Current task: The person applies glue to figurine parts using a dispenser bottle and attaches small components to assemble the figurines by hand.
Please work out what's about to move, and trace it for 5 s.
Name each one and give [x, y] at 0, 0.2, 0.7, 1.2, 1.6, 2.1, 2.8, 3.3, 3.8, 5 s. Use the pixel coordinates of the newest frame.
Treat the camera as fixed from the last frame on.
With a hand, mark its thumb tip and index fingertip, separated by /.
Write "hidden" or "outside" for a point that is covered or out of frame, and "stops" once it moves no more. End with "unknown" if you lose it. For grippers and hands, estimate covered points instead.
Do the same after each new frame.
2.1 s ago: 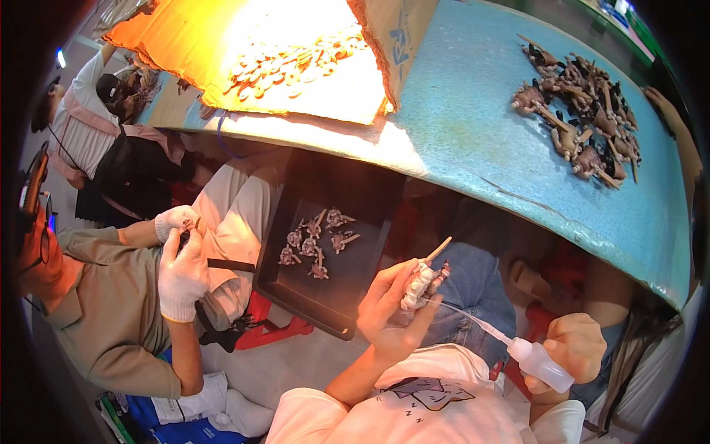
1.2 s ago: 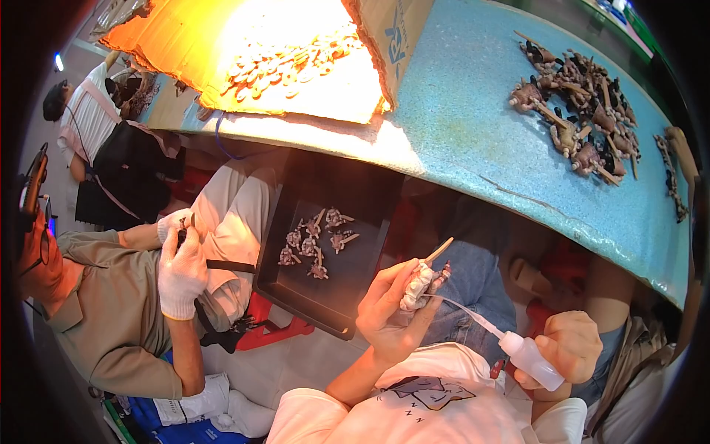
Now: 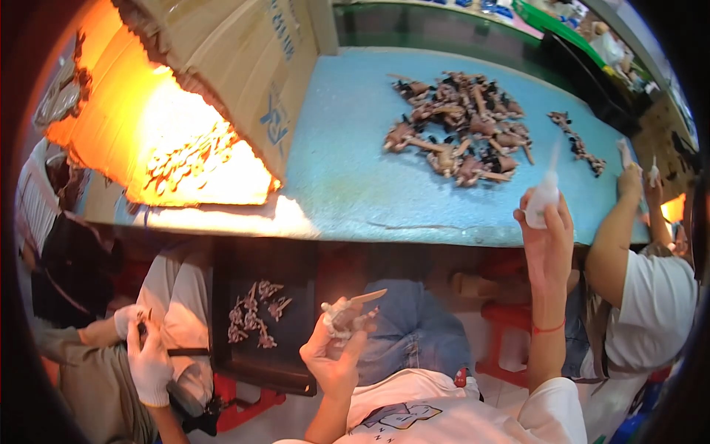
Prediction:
brown toy figurine with sword: [345, 316] [346, 318] [343, 321] [336, 323] [330, 332] [305, 344] [284, 336] [321, 317] [375, 301] [374, 297]
white glue dispenser bottle: [543, 203] [552, 162] [376, 106] [346, 101] stops
small gray collar piece: hidden hidden hidden hidden hidden hidden [204, 103] [353, 309] [403, 301] [388, 300]
left hand: [359, 331]/[344, 303] [361, 332]/[347, 304] [356, 333]/[339, 305] [352, 338]/[333, 311] [346, 347]/[325, 320] [319, 356]/[299, 333] [298, 348]/[280, 324] [333, 328]/[307, 307] [377, 306]/[363, 284] [365, 309]/[362, 281]
right hand: [547, 205]/[537, 186] [553, 170]/[553, 152] [374, 117]/[373, 93] [385, 113]/[381, 84] [282, 193]/[264, 195] [224, 116]/[227, 117] [205, 111]/[205, 107] [354, 310]/[345, 298] [409, 300]/[397, 283] [396, 304]/[403, 289]

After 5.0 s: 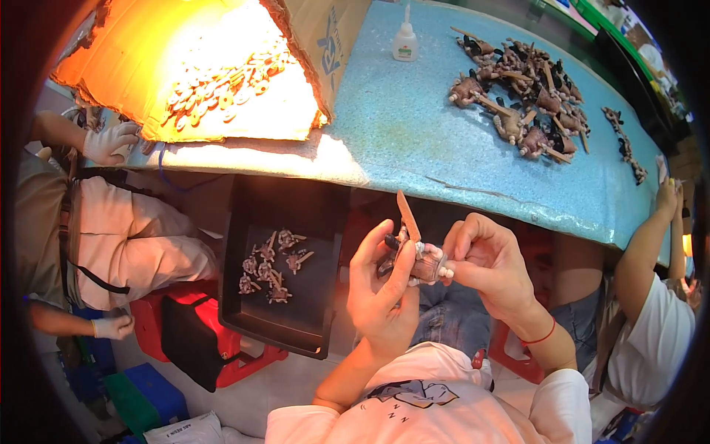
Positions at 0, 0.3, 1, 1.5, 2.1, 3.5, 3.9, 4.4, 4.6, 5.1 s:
brown toy figurine with sword: [422, 262] [427, 262] [433, 267] [432, 270] [436, 280] [453, 288] [456, 291] [465, 295] [465, 294] [444, 289]
small gray collar piece: [438, 268] [441, 268] [447, 274] [445, 277] [448, 292] hidden hidden hidden hidden hidden
left hand: [406, 275]/[413, 243] [427, 291]/[414, 240] [435, 286]/[419, 240] [434, 289]/[419, 242] [433, 300]/[425, 251] [439, 313]/[464, 264] [445, 313]/[468, 267] [450, 314]/[476, 269] [451, 315]/[479, 269] [432, 309]/[449, 256]
right hand: [446, 274]/[457, 258] [448, 273]/[463, 261] [455, 282]/[466, 271] [451, 281]/[461, 267] [457, 287]/[463, 256] [469, 300]/[457, 228] [474, 301]/[463, 227] [484, 302]/[468, 228] [483, 302]/[462, 227] [476, 309]/[470, 206]

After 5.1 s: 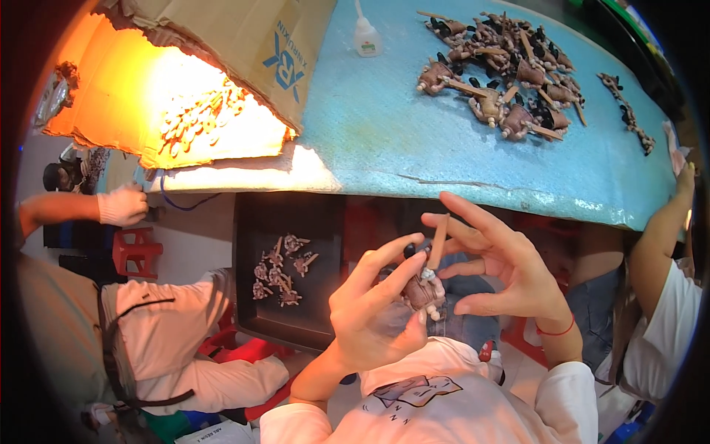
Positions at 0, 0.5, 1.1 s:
left hand: [414, 309]/[422, 256] [423, 316]/[416, 247] [443, 312]/[438, 258]
right hand: [456, 310]/[441, 202] [452, 320]/[456, 213] [453, 306]/[446, 208]

